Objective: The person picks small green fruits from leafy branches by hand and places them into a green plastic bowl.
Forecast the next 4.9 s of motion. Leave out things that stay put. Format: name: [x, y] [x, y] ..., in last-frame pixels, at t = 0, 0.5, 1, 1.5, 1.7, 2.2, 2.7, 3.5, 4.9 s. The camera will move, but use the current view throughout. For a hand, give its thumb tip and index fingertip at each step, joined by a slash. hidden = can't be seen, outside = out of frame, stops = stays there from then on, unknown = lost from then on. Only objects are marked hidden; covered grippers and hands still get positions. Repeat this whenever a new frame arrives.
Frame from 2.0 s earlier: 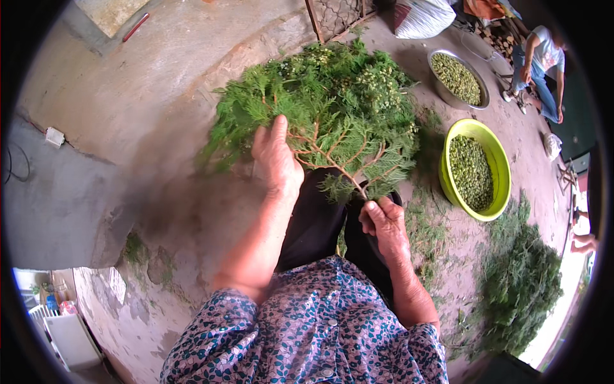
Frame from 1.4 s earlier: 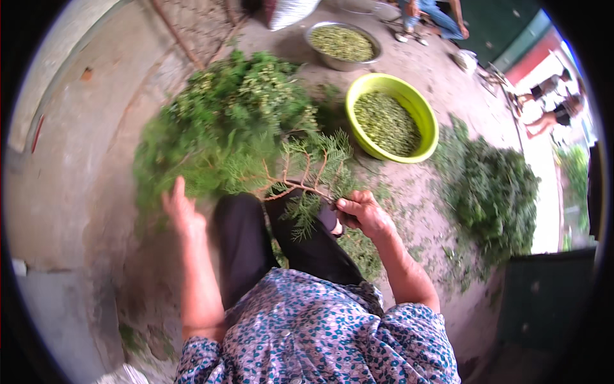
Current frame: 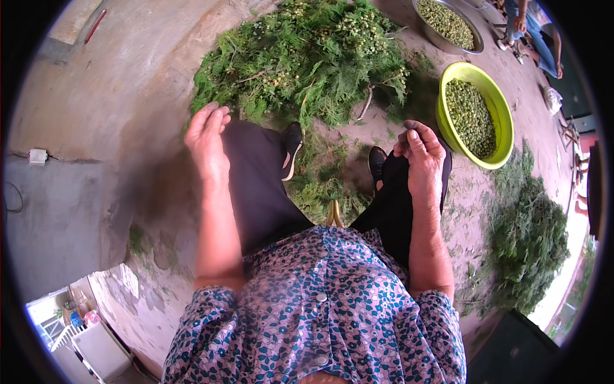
forked cypress branch with green fruits: [363, 65] [363, 65] [363, 65] [363, 65] [363, 65] [363, 65] [363, 65] [365, 74] [336, 31]
left hand: [221, 111]/[217, 103] [216, 111]/[215, 104] [268, 49]/[272, 45] [301, 42]/[306, 41] [298, 43]/[303, 42] [275, 36]/[280, 35] [277, 35]/[281, 34] [229, 43]/[232, 43] [327, 57]/[325, 59]
right hand: [412, 132]/[406, 124] [372, 130]/[367, 124] [331, 149]/[332, 143] [349, 81]/[356, 70] [350, 74]/[359, 66] [343, 86]/[345, 86] [347, 105]/[349, 97] [370, 103]/[371, 104] [358, 68]/[360, 72]

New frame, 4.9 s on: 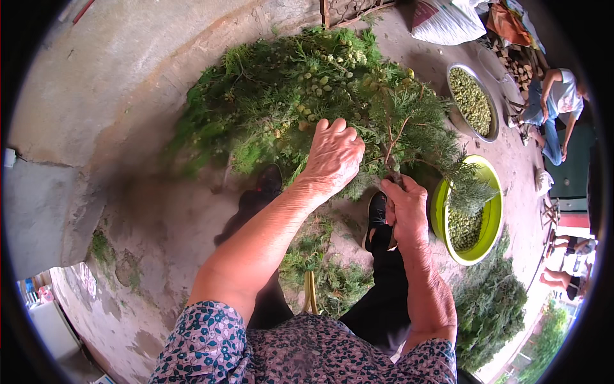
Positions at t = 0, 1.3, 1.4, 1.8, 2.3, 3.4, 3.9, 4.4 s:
forked cypress branch with green fruits: [376, 120] [371, 128] [378, 128] [369, 126] [374, 125] [379, 126] [385, 130] [374, 139]
left hand: [354, 150]/[350, 151] [343, 122]/[343, 125] [348, 126]/[346, 125] [359, 136]/[349, 131] [358, 139]/[352, 134] [383, 163]/[380, 163] [393, 162]/[378, 163] [356, 133]/[357, 127]
right hand: [386, 181]/[386, 186] [368, 172]/[372, 179] [375, 171]/[377, 178] [367, 178]/[369, 182] [373, 182]/[375, 189] [370, 181]/[370, 189] [377, 186]/[375, 190] [384, 192]/[383, 198]

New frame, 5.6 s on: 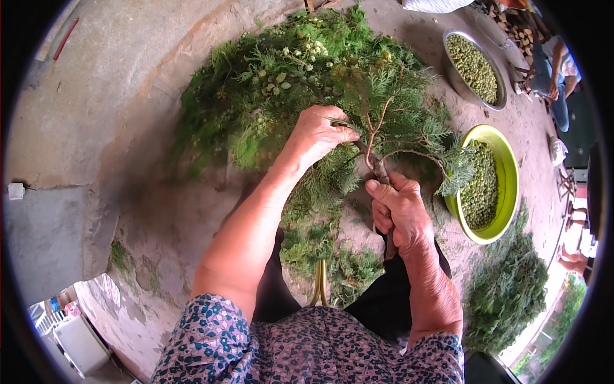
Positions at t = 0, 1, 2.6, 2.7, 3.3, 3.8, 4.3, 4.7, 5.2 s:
forked cypress branch with green fruits: [355, 127] [347, 125] [346, 127] [346, 126] [347, 126] [338, 131] [342, 133] [341, 134] [336, 130]
left hand: [355, 131]/[351, 126] [327, 100]/[328, 103] [330, 126]/[330, 120] [336, 126]/[332, 124] [334, 118]/[331, 121] [336, 106]/[337, 107] [337, 132]/[335, 128] [341, 121]/[333, 121] [305, 91]/[308, 92]
right hand: [370, 183]/[370, 185] [374, 186]/[375, 189] [378, 186]/[375, 186] [379, 184]/[377, 185] [378, 184]/[377, 186] [380, 188]/[376, 188] [371, 196]/[368, 195] [369, 197]/[365, 194] [377, 190]/[373, 190]

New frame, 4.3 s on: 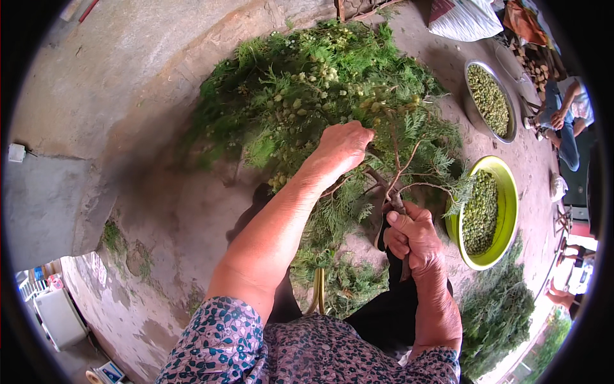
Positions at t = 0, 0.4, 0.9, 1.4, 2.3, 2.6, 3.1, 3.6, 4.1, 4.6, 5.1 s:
forked cypress branch with green fruits: [369, 149] [368, 150] [367, 145] [368, 146] [397, 153] [415, 163] [427, 171] [417, 151] [412, 165] [381, 182] [359, 181]
handful of small green fruits: hidden hidden hidden hidden hidden [351, 119] [447, 154] hidden hidden hidden hidden
left hand: [362, 147]/[360, 142] [368, 137]/[359, 135] [341, 102]/[342, 103] [360, 138]/[337, 137] [356, 126]/[350, 131] [355, 105]/[357, 117] [458, 125]/[462, 143] [542, 184]/[519, 193] [537, 247]/[537, 219] [334, 218]/[336, 216] [334, 222]/[331, 208]
right hand: [391, 213]/[387, 212] [389, 214]/[384, 211] [398, 208]/[392, 207] [399, 210]/[395, 209] [408, 213]/[409, 219] [410, 214]/[411, 222] [391, 209]/[389, 221] [383, 208]/[371, 209] [392, 211]/[380, 213] [401, 222]/[398, 235] [375, 238]/[367, 245]

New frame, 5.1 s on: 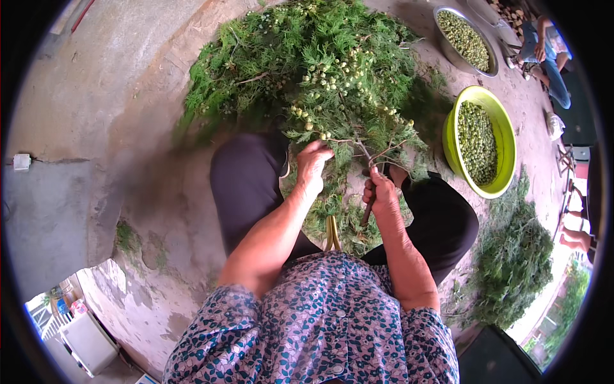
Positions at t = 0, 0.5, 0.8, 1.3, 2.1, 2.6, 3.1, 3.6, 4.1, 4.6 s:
forked cypress branch with green fruits: [347, 113] [341, 129] [341, 132] [331, 134] stops
left hand: [332, 153]/[327, 143] [322, 153]/[321, 148] [324, 154]/[323, 151] [324, 161]/[323, 163] [333, 162]/[324, 160] [336, 160]/[328, 161] [332, 165]/[328, 171] [338, 167]/[336, 163] [335, 173]/[337, 171] [332, 172]/[335, 175]
right hand: [375, 166]/[369, 175] [351, 189]/[346, 193] [351, 191]/[348, 193] [351, 176]/[348, 180] [336, 174]/[340, 171] [341, 176]/[343, 173] [356, 161]/[357, 155] [353, 164]/[353, 155] [338, 173]/[341, 164] [357, 162]/[357, 158]

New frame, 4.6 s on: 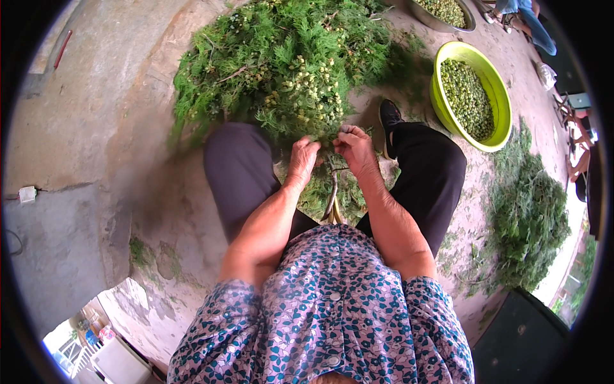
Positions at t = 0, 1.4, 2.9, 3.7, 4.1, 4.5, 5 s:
handful of small green fruits: hidden hidden [339, 146] hidden hidden hidden [323, 145]
left hand: [320, 147]/[323, 150] [310, 137]/[314, 141] [317, 135]/[315, 137] [319, 142]/[317, 143] [312, 136]/[312, 137] [315, 139]/[310, 140] [316, 138]/[318, 140]
right hand: [342, 132]/[342, 128] [340, 133]/[342, 130] [343, 133]/[341, 130] [342, 129]/[342, 128] [334, 139]/[333, 140] [322, 142]/[321, 150] [324, 138]/[321, 141]

